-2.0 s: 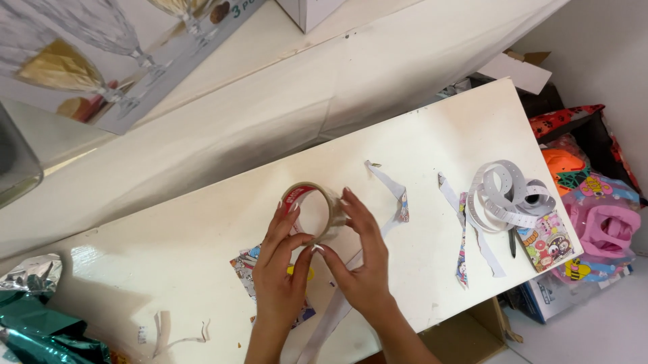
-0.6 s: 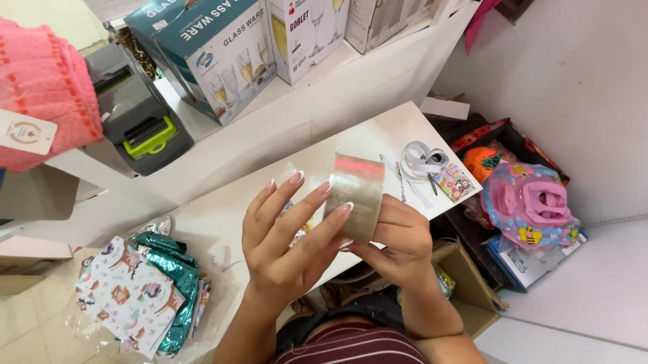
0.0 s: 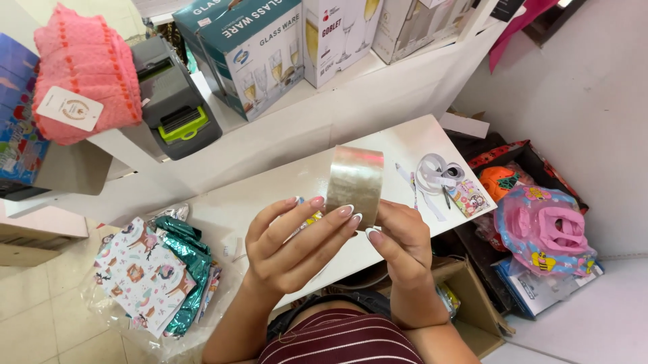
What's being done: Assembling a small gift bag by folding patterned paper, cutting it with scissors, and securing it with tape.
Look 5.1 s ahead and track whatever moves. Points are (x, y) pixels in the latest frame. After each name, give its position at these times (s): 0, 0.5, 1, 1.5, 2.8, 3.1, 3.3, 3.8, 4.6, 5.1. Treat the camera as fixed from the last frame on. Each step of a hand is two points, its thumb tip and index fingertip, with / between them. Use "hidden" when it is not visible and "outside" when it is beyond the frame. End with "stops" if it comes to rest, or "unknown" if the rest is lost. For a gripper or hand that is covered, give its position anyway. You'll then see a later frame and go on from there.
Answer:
roll of clear packing tape: (355, 186) (327, 192) (324, 200) (328, 205) (321, 210) (317, 210) (318, 210) (313, 211) (319, 213) (320, 214)
left hand: (347, 221)/(357, 221) (349, 241)/(346, 223) (341, 246)/(339, 241) (342, 251)/(343, 246) (319, 250)/(324, 247) (309, 244)/(323, 251) (313, 252)/(323, 253) (314, 253)/(314, 250) (312, 249)/(317, 259) (311, 247)/(312, 255)
right hand: (374, 230)/(347, 206) (353, 239)/(322, 210) (344, 248)/(315, 224) (346, 253)/(319, 227) (326, 263)/(315, 238) (325, 254)/(322, 247) (325, 252)/(318, 242) (316, 248)/(313, 223) (317, 251)/(315, 236) (318, 260)/(319, 236)

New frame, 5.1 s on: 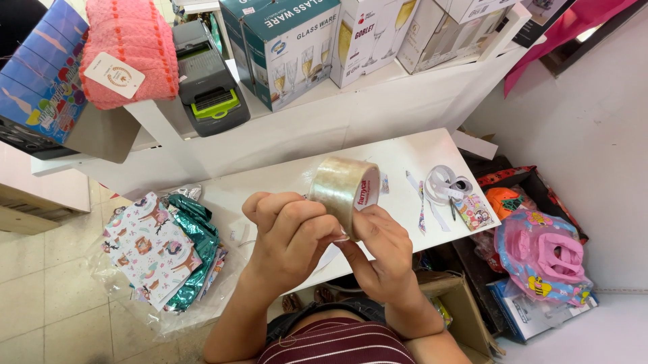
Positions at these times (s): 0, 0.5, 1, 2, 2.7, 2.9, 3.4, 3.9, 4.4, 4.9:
roll of clear packing tape: (344, 191) (342, 194) (346, 193) (350, 187) (351, 190) (354, 190) (357, 185) (360, 190) (363, 199) (366, 202)
left hand: (334, 219)/(333, 228) (339, 222)/(339, 233) (338, 216)/(333, 219) (342, 205)/(341, 208) (349, 207)/(342, 207) (350, 204)/(345, 199) (346, 198)/(344, 196) (346, 198)/(343, 195) (336, 184)/(337, 186) (334, 182)/(342, 187)
right hand: (336, 236)/(341, 212) (340, 238)/(338, 215) (340, 234)/(342, 205) (344, 223)/(351, 193) (348, 224)/(354, 191) (352, 219)/(358, 188) (349, 215)/(357, 184) (350, 206)/(361, 177) (359, 198)/(356, 173) (361, 198)/(356, 191)

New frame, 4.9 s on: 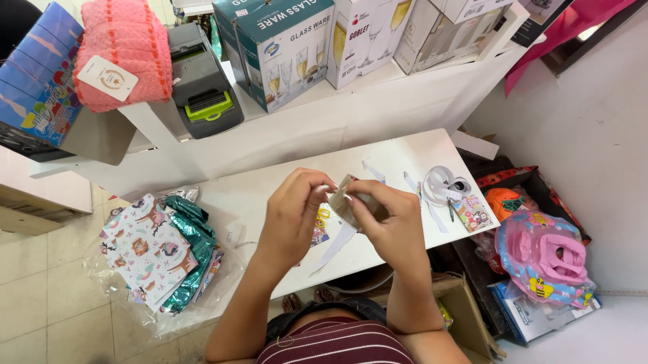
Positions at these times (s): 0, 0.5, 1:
roll of clear packing tape: (355, 203) (354, 208) (357, 218)

